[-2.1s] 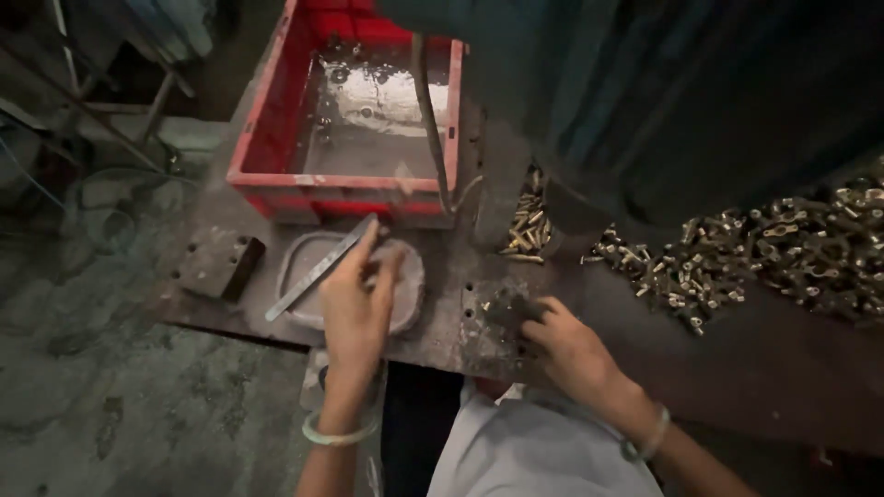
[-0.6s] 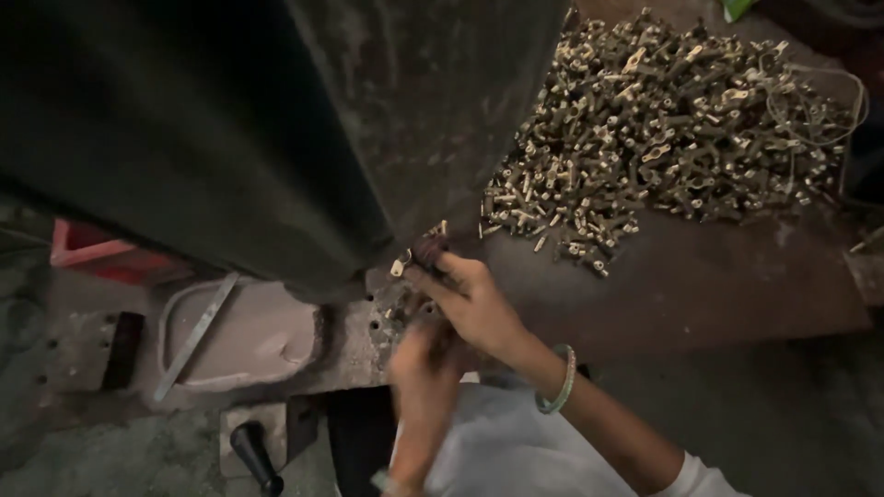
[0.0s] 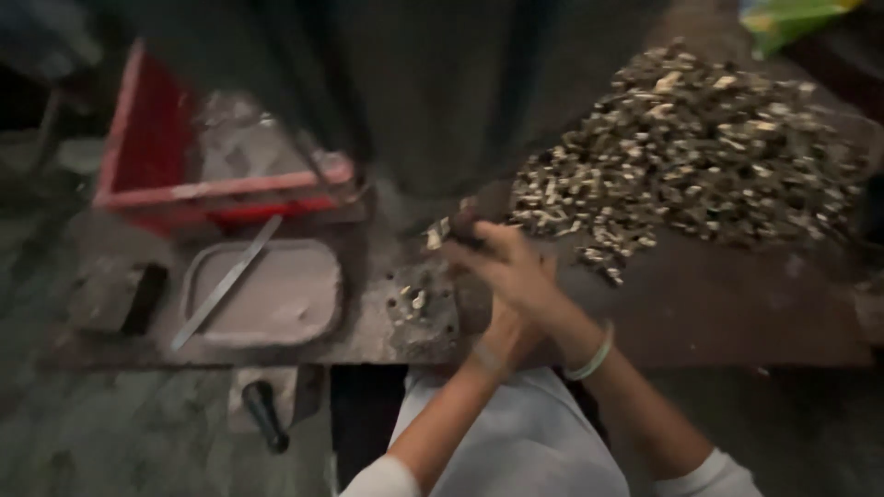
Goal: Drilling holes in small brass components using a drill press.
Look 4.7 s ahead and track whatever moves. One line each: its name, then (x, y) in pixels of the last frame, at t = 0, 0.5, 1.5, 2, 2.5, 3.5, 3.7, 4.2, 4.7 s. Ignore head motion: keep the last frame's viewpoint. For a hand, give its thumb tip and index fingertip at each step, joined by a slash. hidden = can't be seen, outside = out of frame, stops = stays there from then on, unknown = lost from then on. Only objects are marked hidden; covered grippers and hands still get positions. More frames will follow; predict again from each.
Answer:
dark handheld jig: (463, 229) (460, 241) (463, 241) (464, 241) (466, 244) (462, 242) (464, 252) (476, 297) (440, 296)
small brass component: (437, 235) (435, 234) (438, 237) (442, 239) (443, 238) (440, 243) (440, 251) (456, 295) hidden
small brass component: (416, 300) (416, 300) (416, 300) (416, 300) (416, 300) (416, 300) (416, 300) (416, 300) (422, 275)
left hand: (557, 290)/(549, 260) (280, 344)/(280, 330) (398, 360)/(391, 347) (419, 339)/(407, 338) (414, 316)/(406, 292) (402, 339)/(388, 315) (396, 329)/(381, 305) (411, 309)/(418, 276) (298, 278)/(291, 253)
right hand: (447, 252)/(448, 241) (445, 256)/(438, 251) (440, 258)/(436, 254) (448, 263)/(441, 257) (446, 258)/(442, 257) (447, 263)/(439, 261) (449, 262)/(441, 258) (470, 295)/(465, 289) (460, 329)/(457, 312)

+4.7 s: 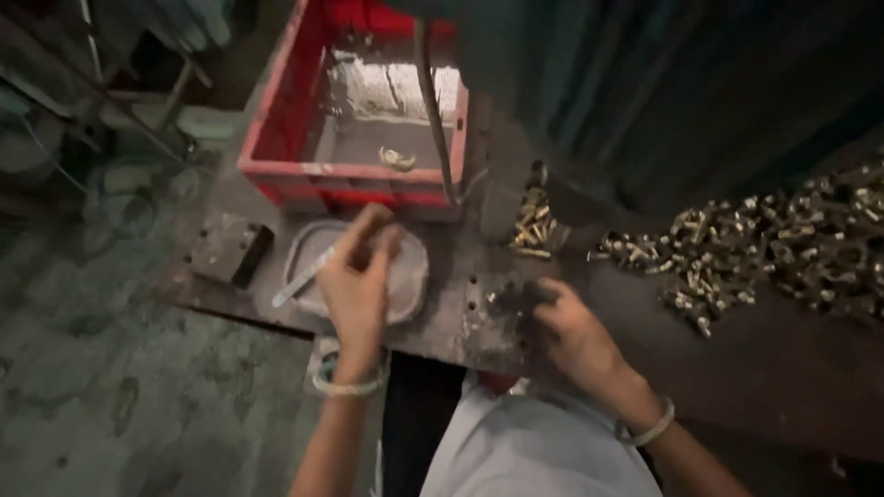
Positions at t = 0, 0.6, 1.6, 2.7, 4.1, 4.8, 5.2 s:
dark handheld jig: (522, 300) (559, 255) (565, 246) (568, 249) (554, 249) (553, 245) (560, 254)
small brass component: (527, 277) (545, 245) (565, 233) (559, 249) (521, 247) (522, 242) (533, 248)
left hand: (405, 253)/(401, 229) (540, 265)/(537, 230) (646, 285)/(665, 248) (508, 317)/(510, 287) (379, 307)/(384, 291) (437, 328)/(434, 317) (476, 343)/(473, 331)
right hand: (537, 336)/(538, 319) (551, 269)/(544, 255) (542, 259)/(538, 252) (551, 268)/(547, 265) (531, 262)/(526, 256) (534, 264)/(529, 260) (540, 269)/(535, 265)

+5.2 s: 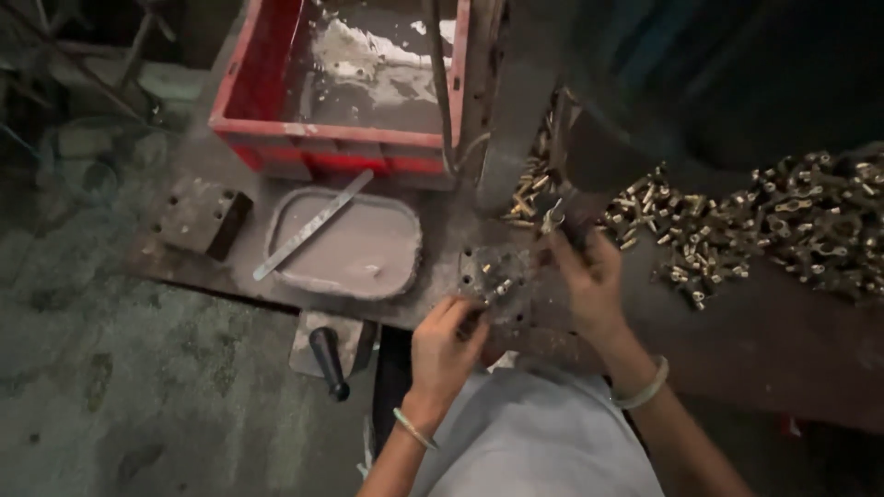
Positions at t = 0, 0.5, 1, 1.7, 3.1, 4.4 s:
dark handheld jig: (575, 225) (574, 226) (572, 228) (545, 265) (545, 252) (585, 206)
small brass component: (551, 218) (550, 221) (548, 222) (524, 265) hidden hidden
small brass component: (503, 286) (503, 286) (503, 286) (503, 286) (520, 247) (525, 203)
left hand: (482, 317)/(480, 305) (496, 272)/(495, 244) (486, 291)/(477, 272) (491, 261)/(509, 224) (536, 254)/(520, 228) (602, 299)/(612, 288)
right hand: (552, 241)/(547, 236) (550, 235)/(545, 227) (553, 238)/(546, 236) (539, 271)/(534, 263) (533, 273)/(535, 256) (568, 219)/(561, 202)

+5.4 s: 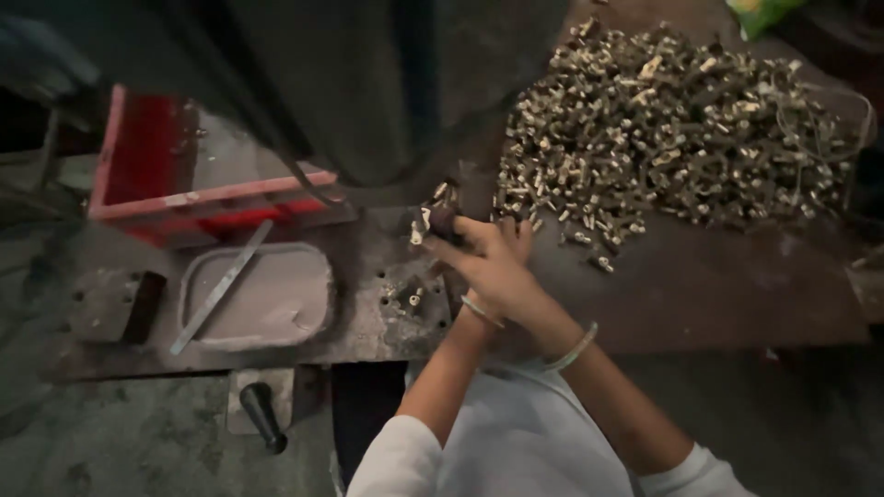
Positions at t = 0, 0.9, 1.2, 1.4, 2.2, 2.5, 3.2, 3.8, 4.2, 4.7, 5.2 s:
dark handheld jig: (442, 222) (453, 220) (453, 224) (450, 220) (452, 233) (451, 225) (457, 231) (471, 275) (452, 318) (450, 246) (465, 224)
small brass component: (420, 228) (412, 222) (409, 228) (407, 224) (409, 233) (410, 227) (421, 234) (442, 275) hidden hidden hidden
small brass component: (413, 297) (413, 297) (413, 297) (413, 297) (413, 297) (413, 297) (413, 297) (413, 297) (413, 297) (422, 245) hidden
left hand: (515, 269)/(522, 238) (283, 325)/(287, 306) (294, 310)/(296, 297) (302, 307)/(302, 295) (398, 337)/(391, 327) (416, 333)/(404, 326) (398, 314)/(391, 294) (389, 305)/(395, 271) (356, 327)/(362, 319) (418, 269)/(405, 245) (465, 303)/(464, 276)
right hand: (431, 244)/(437, 228) (439, 237)/(434, 230) (435, 241)/(431, 236) (436, 241)/(430, 235) (433, 241)/(426, 235) (436, 243)/(430, 243) (441, 246)/(431, 236) (458, 280)/(453, 265) (466, 343)/(461, 328) (442, 267)/(431, 249) (450, 239)/(444, 237)

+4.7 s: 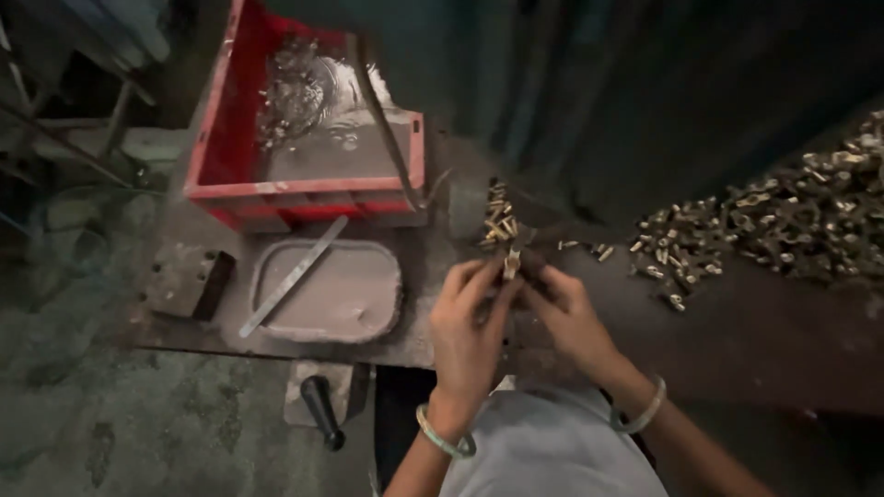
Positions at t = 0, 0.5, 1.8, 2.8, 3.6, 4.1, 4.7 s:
dark handheld jig: (530, 268) (546, 248) (558, 238) (526, 240) (531, 253) (526, 250) (534, 256)
small brass component: (511, 264) hidden (536, 245) (502, 244) (508, 247) (501, 248) (509, 249)
left hand: (512, 288)/(502, 262) (535, 326)/(538, 300) (505, 341)/(518, 315) (608, 267)/(608, 260) (366, 318)/(368, 302) (392, 326)/(395, 318) (466, 348)/(461, 336)
right hand: (521, 288)/(509, 268) (530, 261)/(523, 258) (541, 266)/(526, 251) (526, 269)/(552, 250) (515, 267)/(511, 269) (515, 270)/(509, 258) (520, 266)/(510, 266)

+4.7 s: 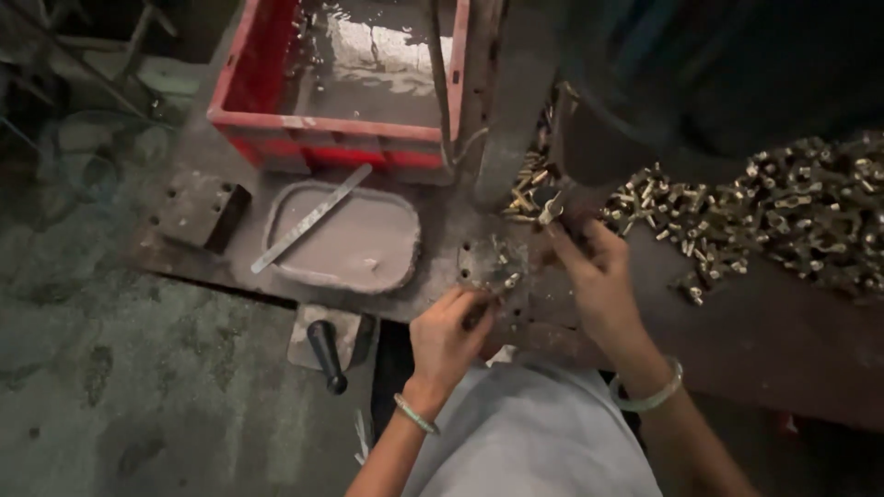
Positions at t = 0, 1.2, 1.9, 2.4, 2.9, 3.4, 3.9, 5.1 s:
dark handheld jig: (573, 221) (567, 226) (533, 282) (565, 221) (610, 217) (584, 210) (572, 208) (578, 219)
small brass component: (511, 280) hidden hidden (545, 218) (541, 216) (537, 214) (531, 220) (540, 217)
left hand: (490, 308)/(485, 295) (514, 251)/(520, 231) (400, 219)/(387, 193) (552, 231)/(550, 199) (523, 278)/(527, 265) (630, 240)/(639, 221) (553, 318)/(566, 286) (537, 352)/(542, 327)
right hand: (557, 230)/(547, 229) (556, 246)/(546, 227) (551, 334)/(541, 303) (545, 244)/(535, 232) (568, 282)/(582, 226) (563, 225)/(557, 215) (559, 232)/(549, 230) (563, 234)/(553, 223)

